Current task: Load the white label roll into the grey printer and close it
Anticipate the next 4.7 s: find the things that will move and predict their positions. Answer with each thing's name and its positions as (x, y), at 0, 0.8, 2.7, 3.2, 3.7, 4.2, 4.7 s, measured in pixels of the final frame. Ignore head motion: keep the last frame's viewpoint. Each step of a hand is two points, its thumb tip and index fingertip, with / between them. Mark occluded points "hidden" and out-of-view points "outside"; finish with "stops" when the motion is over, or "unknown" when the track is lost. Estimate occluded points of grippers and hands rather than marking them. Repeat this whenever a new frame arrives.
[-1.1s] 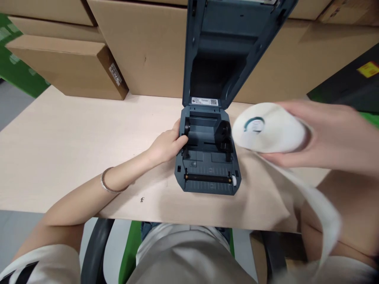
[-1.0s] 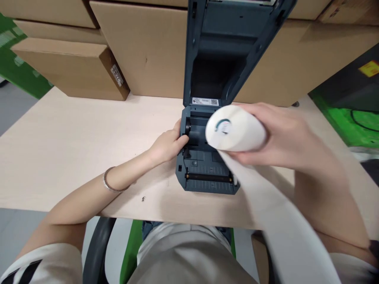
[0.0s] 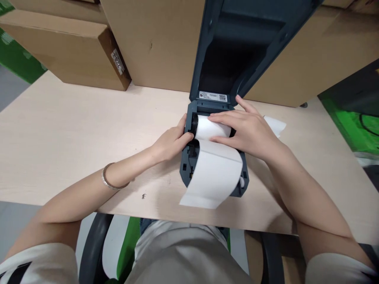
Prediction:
grey label printer with hinged lid: (214, 117) (214, 117) (228, 118) (222, 143) stops
left hand: (191, 134)/(193, 114) (190, 134)/(194, 116) (191, 187)/(201, 195) (193, 197)/(209, 174) (193, 182)/(205, 177) (185, 171)/(206, 185) (188, 176)/(200, 180)
right hand: (210, 134)/(206, 121) (201, 202)/(202, 168) (337, 149)/(355, 93) (247, 202)/(243, 179) unknown

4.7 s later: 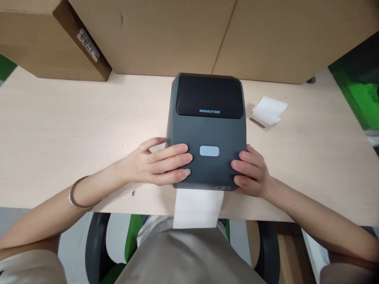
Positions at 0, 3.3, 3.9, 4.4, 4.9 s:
grey label printer with hinged lid: (207, 133) hidden hidden (202, 103) (202, 103)
right hand: (224, 182)/(224, 180) (207, 200)/(201, 194) (211, 205)/(204, 196) (217, 148)/(212, 123) (222, 132)/(219, 104)

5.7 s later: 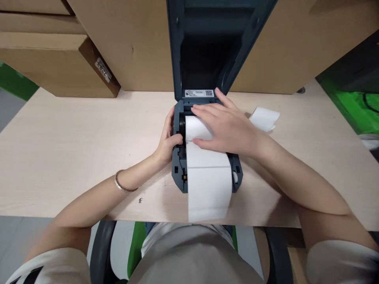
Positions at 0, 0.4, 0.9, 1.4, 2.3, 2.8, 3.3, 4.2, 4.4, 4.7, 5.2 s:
large white label roll: (200, 129) (200, 130) (220, 107) (250, 92) (238, 112) stops
small white label roll: (265, 120) (265, 120) (265, 120) (265, 120) (265, 120) (268, 115) (277, 100) (198, 135) (198, 141) (200, 143) (197, 135)
right hand: (194, 138)/(188, 111) (196, 142)/(199, 123) (216, 128)/(218, 96) (245, 105)/(252, 82) (278, 92)/(273, 93) unknown

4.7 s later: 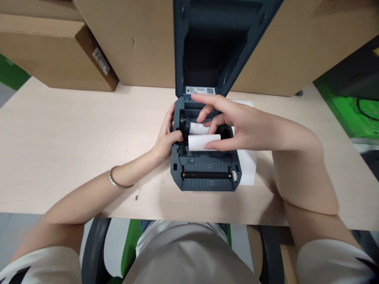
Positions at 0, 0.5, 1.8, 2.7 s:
small white label roll: (203, 137) (200, 130) stops
right hand: (208, 145)/(188, 101) (208, 176)/(210, 173) (229, 210)/(198, 182) (218, 211)/(215, 215)

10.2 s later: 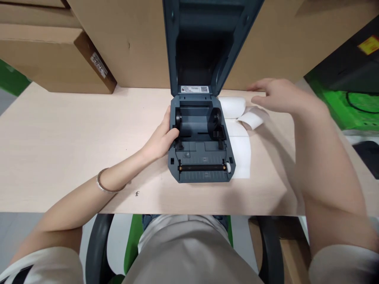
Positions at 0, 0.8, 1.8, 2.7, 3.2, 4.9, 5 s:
large white label roll: (232, 108) (262, 110) (199, 114) (195, 123) (196, 123) hidden hidden
grey label printer with hinged lid: (198, 113) (198, 113) (198, 113) (198, 113) (198, 113) (208, 128) (208, 129)
left hand: (179, 132)/(181, 100) (181, 128)/(179, 100) (178, 131)/(178, 100) (177, 131)/(181, 103) (177, 132)/(181, 102) (190, 175)/(210, 136) (190, 176)/(209, 138)
right hand: (247, 100)/(245, 91) (260, 129)/(258, 99) (208, 129)/(200, 108) (194, 131)/(194, 117) (176, 195)/(184, 151) (254, 124)/(275, 141) (254, 124)/(275, 141)

